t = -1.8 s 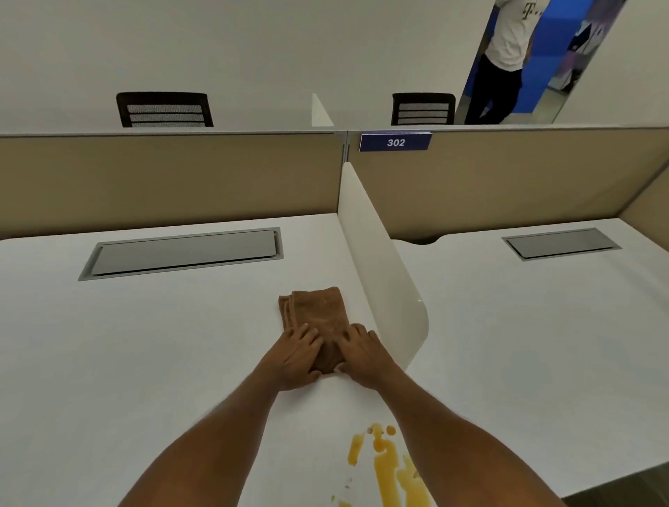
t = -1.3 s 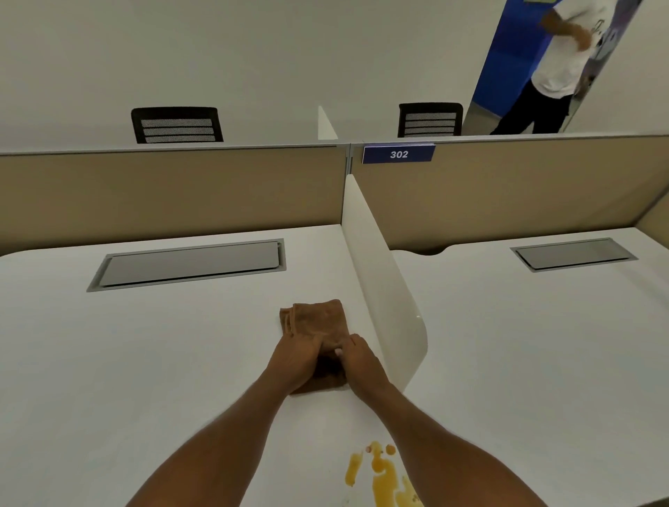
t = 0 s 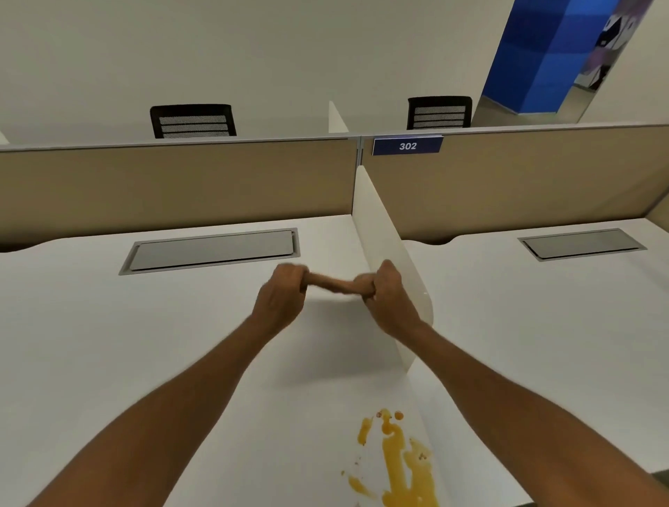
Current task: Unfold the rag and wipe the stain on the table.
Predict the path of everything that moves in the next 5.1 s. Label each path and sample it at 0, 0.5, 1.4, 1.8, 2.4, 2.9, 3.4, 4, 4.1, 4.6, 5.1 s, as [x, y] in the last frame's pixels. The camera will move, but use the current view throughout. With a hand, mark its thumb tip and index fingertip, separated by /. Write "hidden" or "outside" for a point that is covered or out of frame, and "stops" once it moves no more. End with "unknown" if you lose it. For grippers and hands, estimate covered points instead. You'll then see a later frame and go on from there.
brown cloth rag: [337, 284] [338, 338] [342, 347] [342, 350] [350, 370] [364, 404] [381, 467] [369, 502] [362, 499] [341, 452] [343, 395]
left hand: [294, 283]/[302, 274] [303, 376]/[303, 379] [338, 368]/[324, 345] [321, 382]/[295, 357] [325, 409]/[299, 382] [337, 451]/[308, 410] outside/[318, 462] [296, 492]/[277, 453] [294, 489]/[276, 450] [281, 478]/[259, 434] [262, 453]/[230, 433]
right hand: [372, 292]/[369, 287] [380, 373]/[384, 375] [342, 366]/[347, 335] [334, 365]/[334, 337] [345, 392]/[342, 360] [358, 432]/[354, 394] outside/[369, 457] outside/[342, 486] outside/[330, 484] [304, 474]/[306, 426] [317, 409]/[319, 374]

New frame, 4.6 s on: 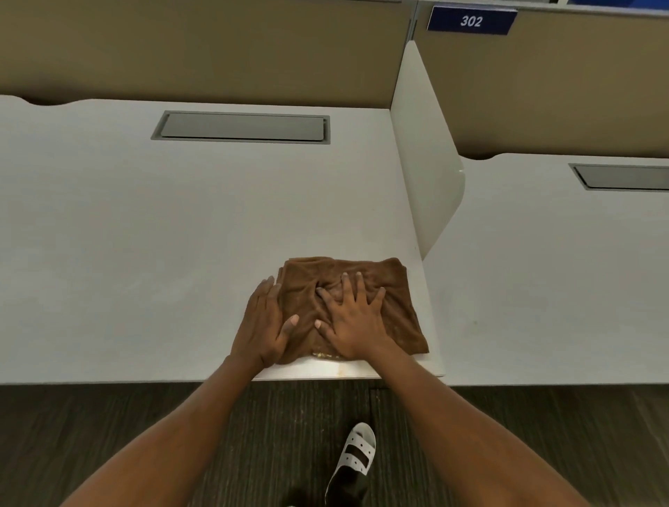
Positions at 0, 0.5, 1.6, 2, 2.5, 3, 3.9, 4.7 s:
brown cloth rag: [350, 307] [359, 267] [365, 341] [344, 352] [358, 287] [375, 231] [390, 297] [391, 291]
left hand: [296, 314]/[279, 282] [280, 298]/[253, 280] [284, 299]/[255, 280] [278, 295]/[256, 278] [279, 300]/[253, 279] [280, 299]/[253, 278] [280, 299]/[256, 281] [316, 310]/[306, 279]
right hand: [315, 317]/[321, 284] [333, 273]/[337, 246] [338, 370]/[345, 326] [309, 362]/[316, 327] [334, 281]/[336, 258] [358, 225]/[365, 207] [376, 302]/[393, 273] [367, 284]/[385, 258]

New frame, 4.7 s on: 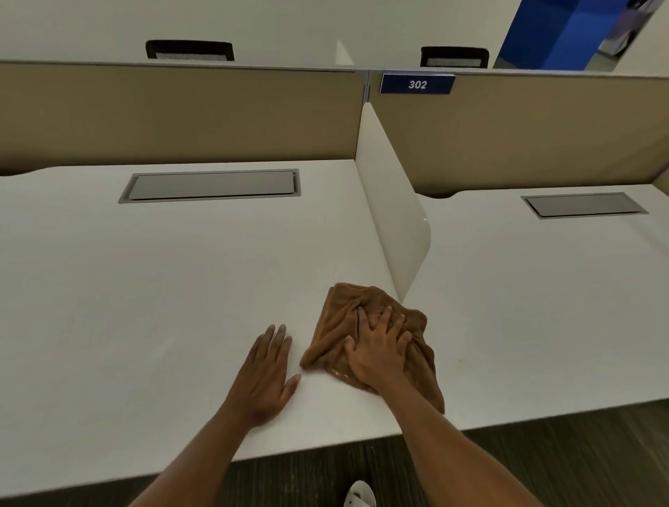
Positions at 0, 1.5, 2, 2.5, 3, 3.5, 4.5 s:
brown cloth rag: [373, 340] [353, 280] [375, 359] [374, 342] [357, 292] [345, 292] [349, 349]
left hand: [298, 371]/[286, 337] [295, 361]/[283, 332] [299, 365]/[287, 338] [299, 366]/[290, 338] [296, 368]/[287, 336] [286, 363]/[269, 337] [294, 405]/[298, 373]
right hand: [348, 335]/[363, 306] [337, 284]/[352, 263] [357, 364]/[371, 329] [352, 340]/[367, 309] [335, 288]/[351, 266] [325, 299]/[329, 272] [332, 385]/[339, 348]

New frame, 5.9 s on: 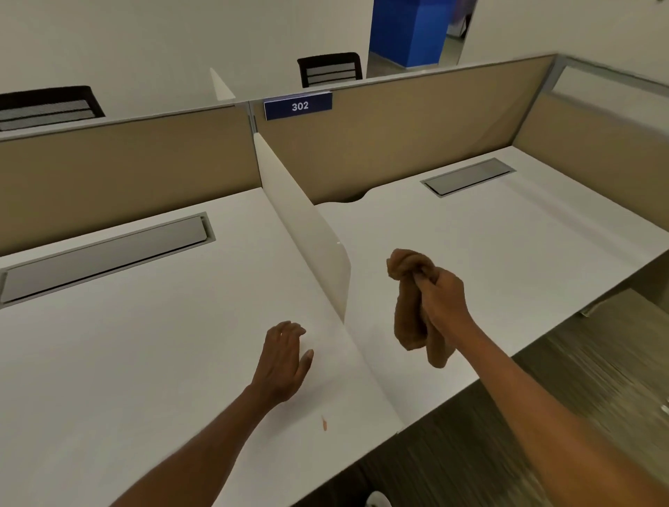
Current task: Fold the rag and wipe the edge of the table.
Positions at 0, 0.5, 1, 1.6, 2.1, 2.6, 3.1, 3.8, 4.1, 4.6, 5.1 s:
brown cloth rag: [416, 305] [332, 358] [340, 408] [412, 416] [371, 329] [348, 322] [336, 327] [332, 327] [335, 335] [351, 361] [369, 392]
left hand: [310, 347]/[301, 337] [276, 358]/[273, 347] [279, 360]/[274, 353] [290, 366]/[276, 354] [292, 355]/[276, 351] [293, 353]/[277, 349] [288, 358]/[278, 345] [287, 357]/[278, 343] [288, 358]/[277, 343] [293, 359]/[278, 339] [300, 363]/[283, 346]
right hand: [418, 272]/[408, 278] [313, 398]/[312, 372] [332, 464]/[325, 430] [427, 371]/[418, 376] [375, 323]/[360, 323] [340, 342]/[348, 332] [329, 336]/[337, 323] [322, 335]/[342, 310] [329, 346]/[346, 320] [344, 374]/[360, 346] [365, 403]/[380, 375]

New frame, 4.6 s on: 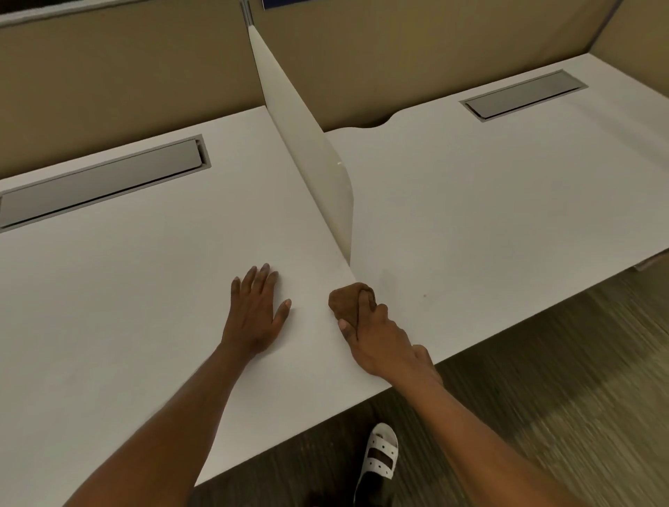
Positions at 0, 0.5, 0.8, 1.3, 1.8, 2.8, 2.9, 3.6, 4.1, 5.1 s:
brown cloth rag: [352, 305] [370, 339] [363, 333] [360, 327] [370, 353] [372, 391] [363, 393] [210, 466] [202, 481] [294, 433]
left hand: [286, 300]/[273, 277] [293, 303]/[278, 285] [293, 300]/[279, 280] [286, 299]/[274, 275] [288, 311]/[275, 287] [291, 366]/[297, 333] [291, 365]/[297, 334] [281, 365]/[288, 332] [270, 363]/[282, 330] [274, 367]/[287, 335]
right hand: [343, 318]/[364, 289] [363, 350]/[384, 322] [352, 315]/[373, 293] [334, 268]/[355, 254] [361, 319]/[378, 302] [372, 378]/[420, 389] [351, 386]/[399, 392] [175, 481]/[216, 468] [202, 477]/[192, 472] [294, 422]/[281, 431]

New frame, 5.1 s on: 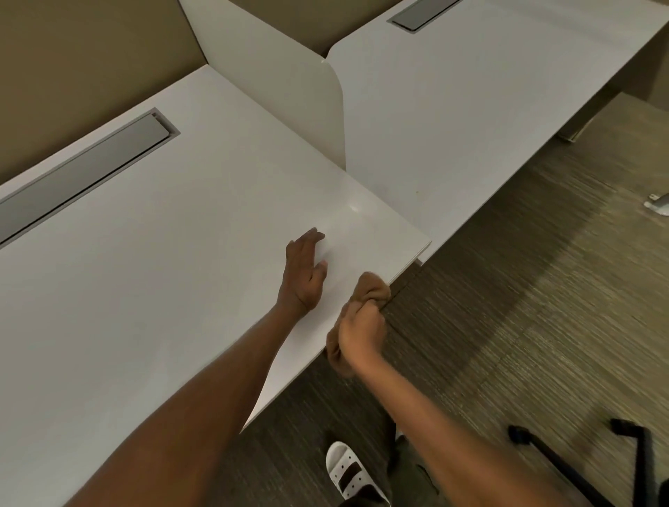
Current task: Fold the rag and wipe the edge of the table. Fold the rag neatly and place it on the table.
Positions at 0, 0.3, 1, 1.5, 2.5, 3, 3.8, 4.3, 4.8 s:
brown cloth rag: [358, 309] [305, 365] [407, 261] [410, 236] [375, 205] [413, 218] [336, 242] [298, 250] [264, 217]
left hand: [323, 261]/[321, 239] [322, 258]/[319, 237] [337, 255]/[314, 232] [335, 254]/[314, 231] [331, 253]/[313, 229] [327, 255]/[313, 229] [309, 210]/[308, 201] [265, 195]/[267, 191] [190, 156]/[193, 155]
right hand: [355, 302]/[346, 312] [303, 360]/[296, 363] [417, 244]/[407, 243] [407, 220]/[409, 229] [348, 178]/[351, 182] [403, 178]/[393, 191] [336, 160]/[316, 182] [306, 192]/[310, 172] [274, 123]/[266, 100]

